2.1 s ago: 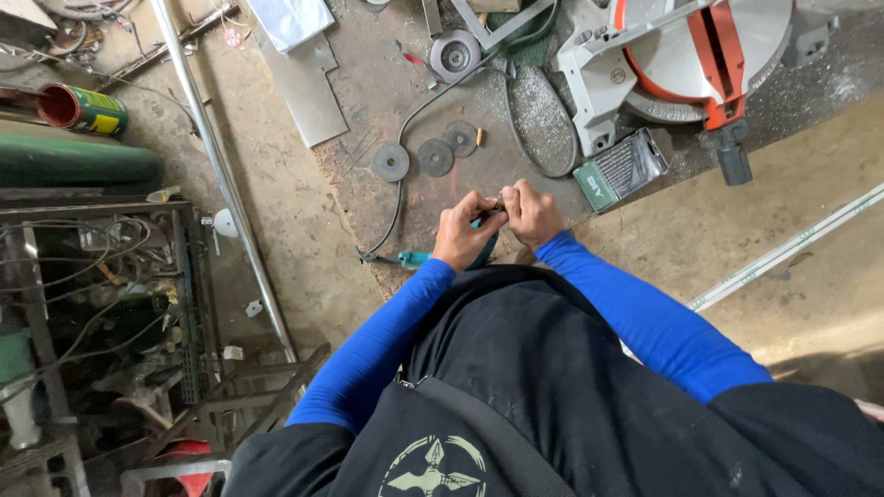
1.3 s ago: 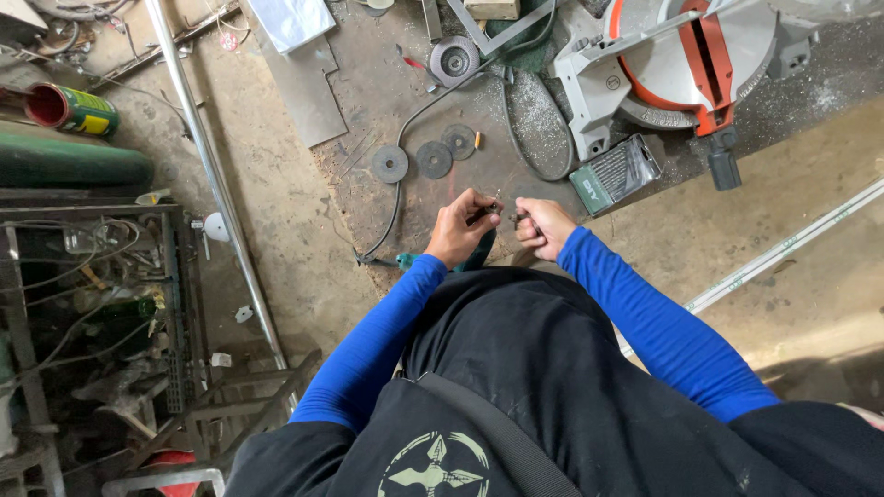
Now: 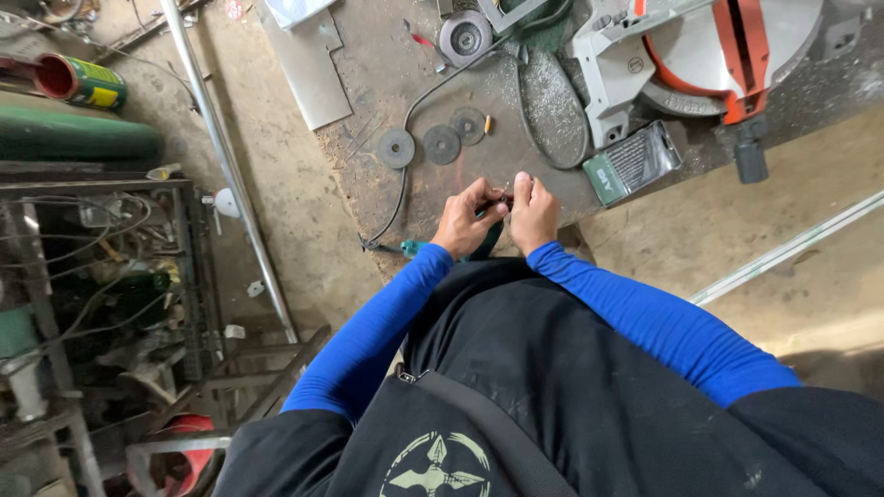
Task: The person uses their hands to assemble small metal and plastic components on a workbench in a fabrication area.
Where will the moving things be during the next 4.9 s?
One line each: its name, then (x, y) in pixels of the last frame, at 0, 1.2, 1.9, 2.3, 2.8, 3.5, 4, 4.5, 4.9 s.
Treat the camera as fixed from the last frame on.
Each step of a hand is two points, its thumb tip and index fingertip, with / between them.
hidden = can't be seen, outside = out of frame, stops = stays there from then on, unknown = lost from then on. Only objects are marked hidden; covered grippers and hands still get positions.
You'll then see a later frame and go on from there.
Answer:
metal chuck key: (510, 202) (519, 200) (516, 199) (515, 196) (536, 175) (540, 166) stops
left hand: (503, 205)/(494, 197) (510, 205)/(496, 184) (503, 211)/(501, 182) (503, 208)/(501, 187) (510, 209)/(499, 185) stops
right hand: (521, 175)/(519, 190) (527, 173)/(524, 195) (531, 178)/(525, 194) (529, 179)/(523, 194) (514, 174)/(517, 171) (515, 162)/(520, 162) stops

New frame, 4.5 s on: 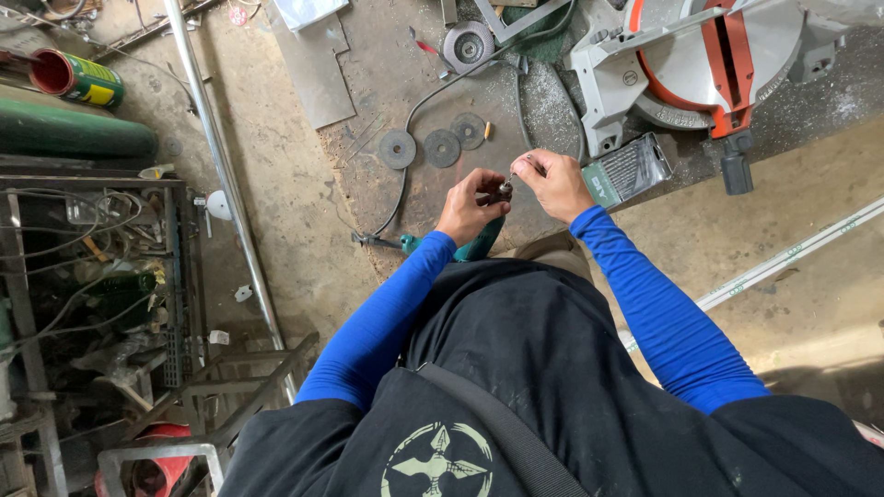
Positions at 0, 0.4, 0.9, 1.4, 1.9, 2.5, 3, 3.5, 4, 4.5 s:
metal chuck key: (537, 168) (540, 169) (541, 169) (532, 203) (521, 196) (519, 202) (518, 202) (517, 207) (519, 205) (513, 197)
left hand: (506, 205)/(498, 180) (507, 205)/(499, 180) (506, 206)/(503, 178) (506, 206)/(503, 177) (508, 209)/(504, 180) (506, 204)/(503, 191) (507, 205)/(504, 195) (511, 207)/(508, 197) (504, 205)/(505, 195) (493, 193)/(488, 181)
right hand: (516, 164)/(518, 165) (519, 163)/(517, 165) (519, 164)/(518, 162) (545, 170)/(526, 183) (529, 175)/(520, 193) (521, 185)/(525, 206) (526, 184)/(520, 204) (530, 186)/(528, 201) (530, 205)/(525, 199) (520, 190)/(516, 196)

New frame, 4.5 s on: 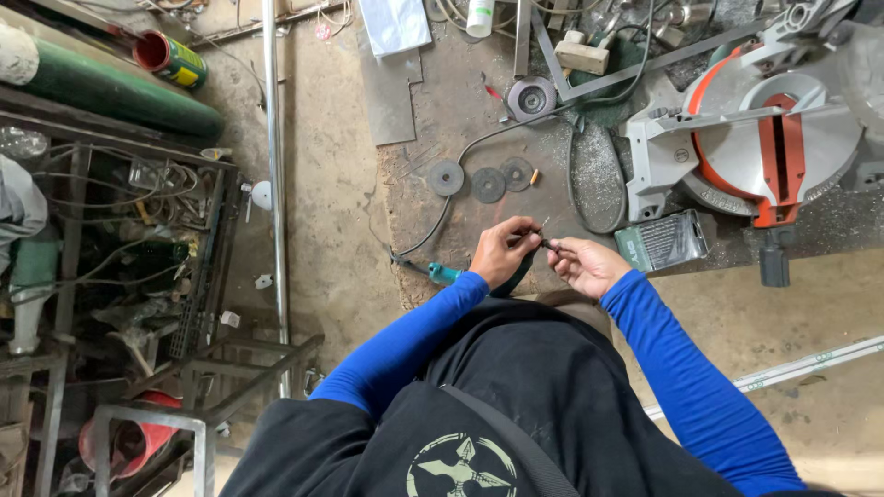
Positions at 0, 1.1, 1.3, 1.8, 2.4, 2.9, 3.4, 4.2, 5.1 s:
thin drill bit: (546, 224) hidden hidden hidden hidden hidden (553, 240) (556, 247) (551, 238)
left hand: (536, 238)/(534, 225) (537, 252)/(537, 241) (540, 254)/(537, 242) (541, 261)/(540, 248) (540, 263)/(539, 250) (539, 261)/(537, 247) (545, 254)/(542, 240) (547, 263)/(546, 250) (543, 253)/(542, 241)
right hand: (559, 241)/(554, 245) (555, 236)/(551, 249) (557, 237)/(552, 251) (554, 245)/(558, 256) (562, 235)/(551, 255) (567, 236)/(557, 248) (559, 256)/(553, 258) (565, 265)/(563, 262) (562, 278)/(554, 244)

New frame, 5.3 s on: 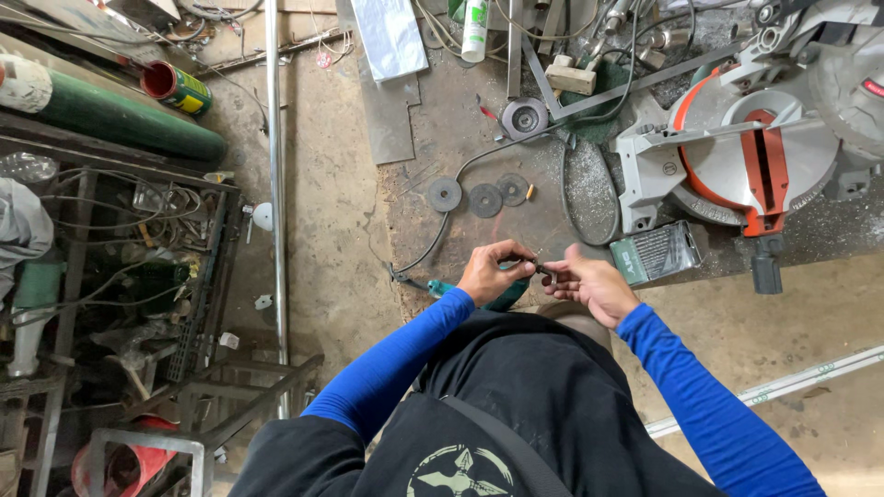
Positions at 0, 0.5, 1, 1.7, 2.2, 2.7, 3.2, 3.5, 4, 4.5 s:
metal chuck key: (548, 275) (553, 276) (551, 273) (544, 270) (542, 269) (536, 267) (539, 257) (554, 272) (559, 276) (552, 274)
right hand: (574, 253)/(549, 269) (547, 268)/(549, 274) (543, 263)/(544, 274) (542, 258)/(550, 271) (544, 255)/(543, 271) (551, 243)/(547, 254) (552, 236)/(548, 247) (571, 232)/(548, 264) (554, 274)/(552, 282) (552, 272)/(563, 273)

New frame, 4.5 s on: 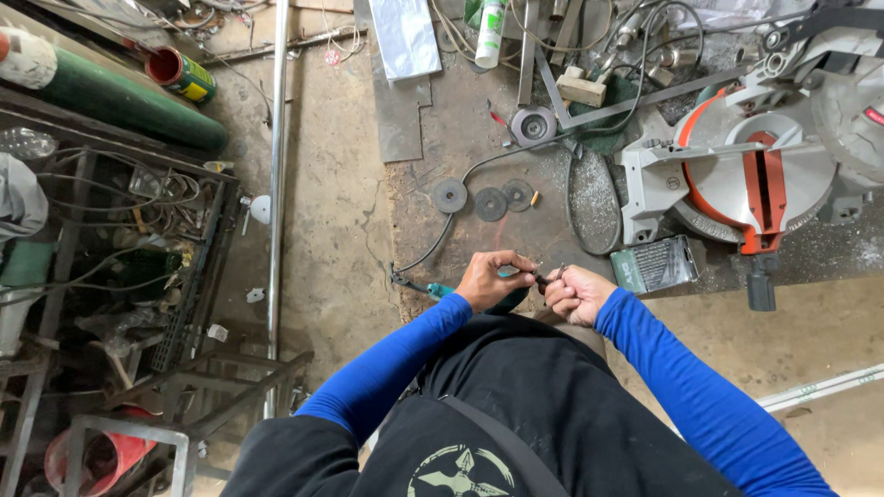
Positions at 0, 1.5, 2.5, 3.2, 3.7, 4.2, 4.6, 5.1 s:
metal chuck key: (548, 280) (559, 251) (573, 241) (572, 241) (572, 240) (574, 263) (559, 266) (559, 276)
thin drill bit: (541, 264) (546, 247) (547, 243) (547, 245) (547, 244) (549, 241) (548, 241) (552, 251)
left hand: (530, 280)/(531, 270) (538, 262)/(537, 251) (540, 266)/(538, 247) (541, 265)/(539, 246) (541, 265)/(541, 247) (541, 263)/(540, 246) (540, 265)/(538, 248) (540, 270)/(540, 254)
right hand: (548, 278)/(559, 280) (564, 248)/(551, 240) (552, 237)/(554, 234) (556, 237)/(554, 235) (555, 236)/(554, 234) (569, 254)/(563, 255) (562, 255)/(556, 263) (557, 259)/(551, 264)

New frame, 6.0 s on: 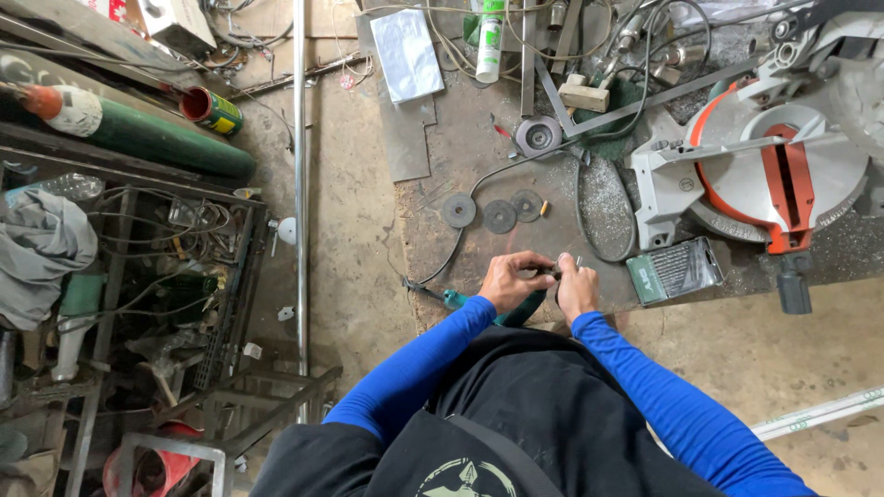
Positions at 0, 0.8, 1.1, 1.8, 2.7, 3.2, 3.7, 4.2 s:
right hand: (565, 254)/(565, 276) (570, 259)/(567, 266) (605, 250)/(563, 291) (568, 288)/(570, 287) (563, 285)/(559, 282) (562, 271)/(560, 267) (563, 273)/(566, 283) (570, 265)/(569, 283)

